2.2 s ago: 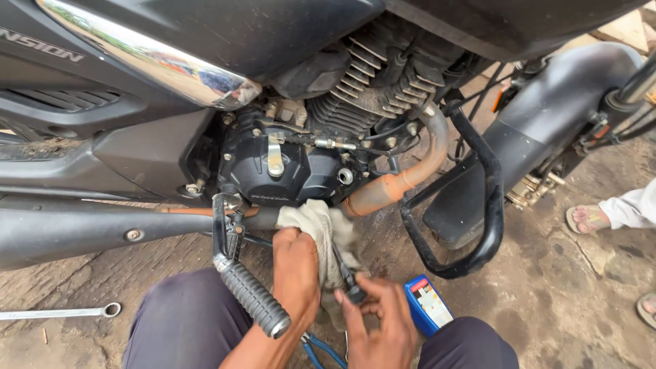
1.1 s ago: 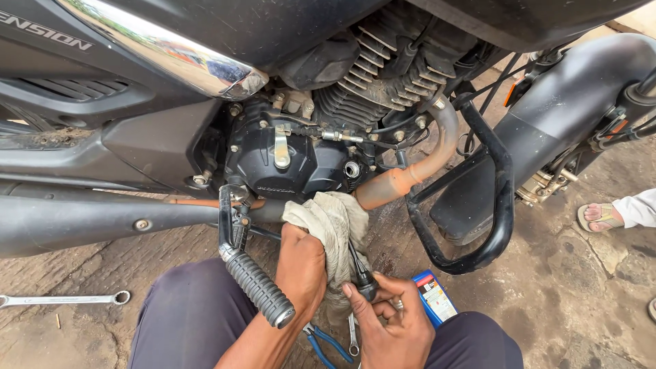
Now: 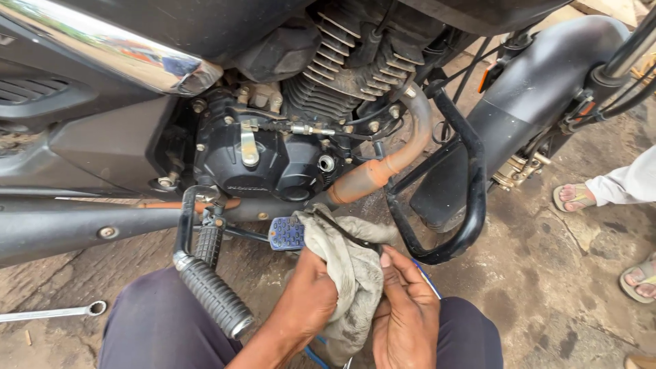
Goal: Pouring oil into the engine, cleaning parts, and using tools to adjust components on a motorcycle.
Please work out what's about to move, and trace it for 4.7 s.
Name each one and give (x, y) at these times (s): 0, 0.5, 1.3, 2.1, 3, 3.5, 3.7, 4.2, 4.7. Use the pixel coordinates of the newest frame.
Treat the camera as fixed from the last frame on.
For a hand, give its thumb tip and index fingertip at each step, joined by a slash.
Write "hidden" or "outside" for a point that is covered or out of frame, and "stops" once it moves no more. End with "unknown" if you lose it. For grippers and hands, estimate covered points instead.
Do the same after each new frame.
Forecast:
dirty white rag: (348, 269) (307, 248) (290, 233) (292, 241) (298, 248) (303, 257) (306, 257) (310, 254) (305, 257)
black oil dipstick cap: (361, 241) (321, 228) (389, 162) (331, 153) (328, 154) (326, 159) (326, 155) (332, 160) (323, 160)
left hand: (357, 265)/(366, 241) (302, 217)/(318, 218) (274, 221)/(286, 216) (287, 227)/(300, 222) (297, 227)/(311, 222) (303, 226)/(317, 224) (302, 232)/(316, 225) (302, 226)/(318, 223) (302, 225)/(314, 222)
right hand: (388, 262)/(377, 249) (366, 264)/(370, 254) (376, 175)/(394, 149) (327, 166)/(329, 142) (324, 165)/(336, 165) (324, 156)/(340, 159) (326, 148)/(335, 172) (331, 158)/(349, 165) (321, 157)/(339, 157)

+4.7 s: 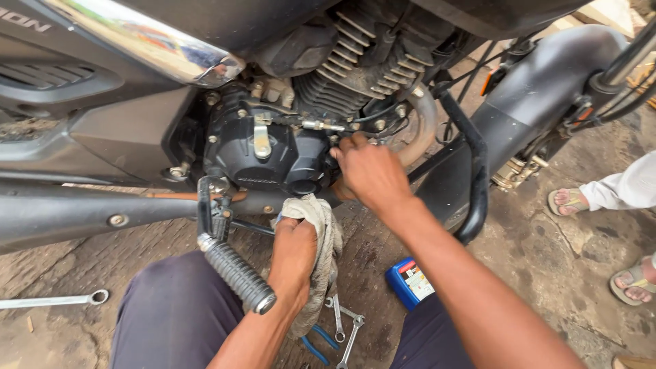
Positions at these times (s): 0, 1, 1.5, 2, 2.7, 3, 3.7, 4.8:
dirty white rag: (323, 246) (353, 260) (304, 271) (297, 308) (260, 281) stops
blue-handled pliers: (318, 342) (318, 342) (318, 342) (302, 346) (385, 170) (361, 140) (371, 130) (403, 87)
left hand: (317, 217)/(329, 215) (351, 261)/(337, 258) (293, 241)/(287, 237) (322, 276)/(307, 258) (371, 159)/(384, 164) (355, 138)/(375, 144) (360, 129)/(382, 129) (351, 128)/(365, 119)
right hand: (335, 152)/(352, 153) (337, 146)/(354, 163) (336, 233)/(335, 256) (310, 341)/(315, 333) (424, 187)/(418, 190) (392, 160)/(404, 162) (395, 150)/(416, 158) (453, 98)/(403, 113)

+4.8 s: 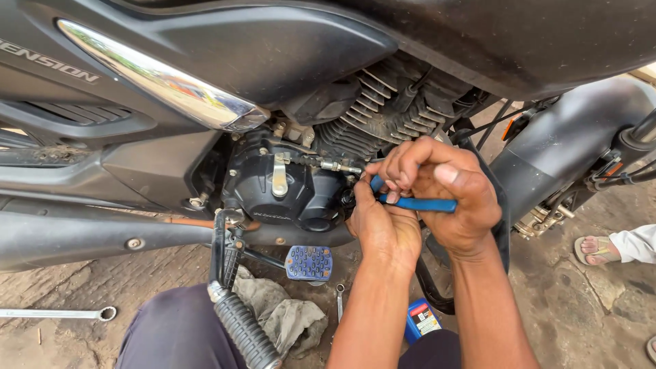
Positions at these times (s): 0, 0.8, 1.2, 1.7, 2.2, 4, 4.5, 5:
dirty white rag: (282, 313) (282, 313) (282, 313) (282, 313) (282, 313) (282, 313) (282, 313) (296, 345)
blue-handled pliers: (395, 197) (415, 189) (416, 175) (407, 176) (412, 248) (326, 328) (326, 328) outside
slim silver ring spanner: (340, 304) (340, 304) (340, 304) (340, 304) (340, 304) (340, 330) (356, 350) outside
left hand: (361, 176)/(375, 169) (378, 175)/(360, 161) (395, 177)/(377, 162) (399, 185)/(374, 155) (355, 289)/(342, 233) unknown
right hand: (452, 175)/(407, 180) (414, 185)/(361, 163) (445, 152)/(400, 166) (439, 141)/(399, 152) (391, 211)/(385, 207) outside/(349, 360) outside/(359, 357) outside

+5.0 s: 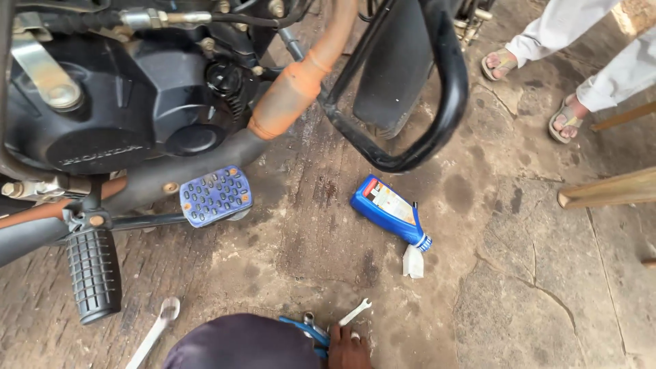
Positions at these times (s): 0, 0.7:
dirty white rag: (219, 332) (318, 358)
blue-handled pliers: (310, 333) (327, 322)
large silver spanner: (152, 336) (299, 261)
slim silver ring spanner: (310, 322) (336, 298)
right hand: (335, 340)/(337, 326) (353, 327)/(354, 310)

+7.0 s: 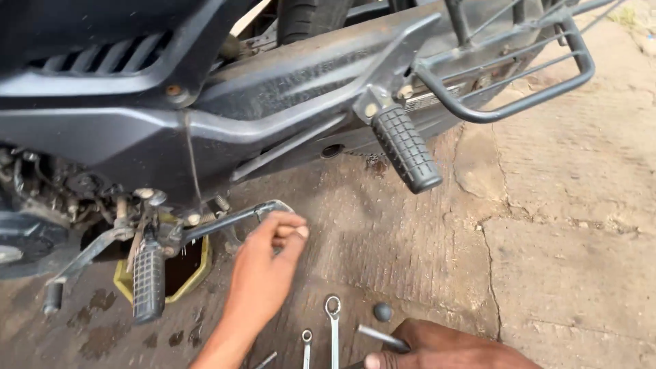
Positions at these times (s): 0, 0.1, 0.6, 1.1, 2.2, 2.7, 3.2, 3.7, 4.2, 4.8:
T-handle socket wrench: hidden (379, 311) (437, 216) (435, 208) (426, 217) (440, 206) (433, 200) (438, 209) (436, 202) (440, 215)
left hand: (307, 238)/(306, 231) (300, 238)/(299, 232) (428, 193)/(416, 173) (441, 192)/(433, 187) (425, 193)/(432, 208) (432, 189)/(431, 193) (437, 178)/(426, 172) (418, 160)/(404, 157) (410, 146)/(406, 153) (362, 131)/(381, 131)

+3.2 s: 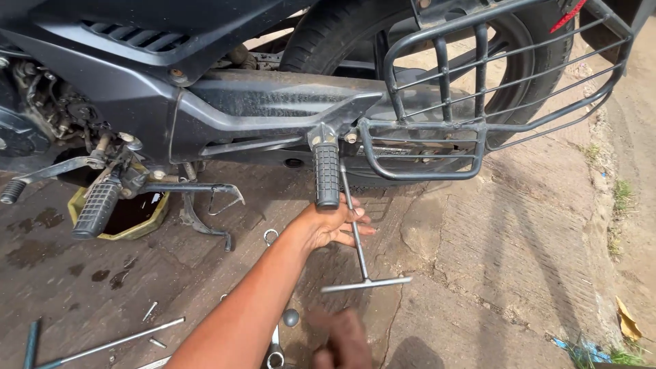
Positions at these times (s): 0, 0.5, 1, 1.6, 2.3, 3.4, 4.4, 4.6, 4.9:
T-handle socket wrench: (356, 231) (354, 238) (353, 231) (350, 241) (465, 253) (481, 227) (458, 229) (465, 233) (461, 235)
left hand: (363, 214)/(360, 208) (355, 196)/(351, 191) (353, 183)/(352, 188) (328, 159)/(343, 165) (345, 207)/(340, 220) (560, 281)/(533, 264) (471, 235)/(468, 238) (461, 224)/(465, 223) (463, 214)/(457, 217)
right hand: (321, 335)/(330, 332) (350, 236)/(338, 248) (348, 239)/(338, 249) (337, 250)/(343, 259) (464, 247)/(457, 261) (496, 237)/(475, 234) (485, 293)/(525, 269) (478, 318)/(473, 303) (485, 291)/(468, 294)

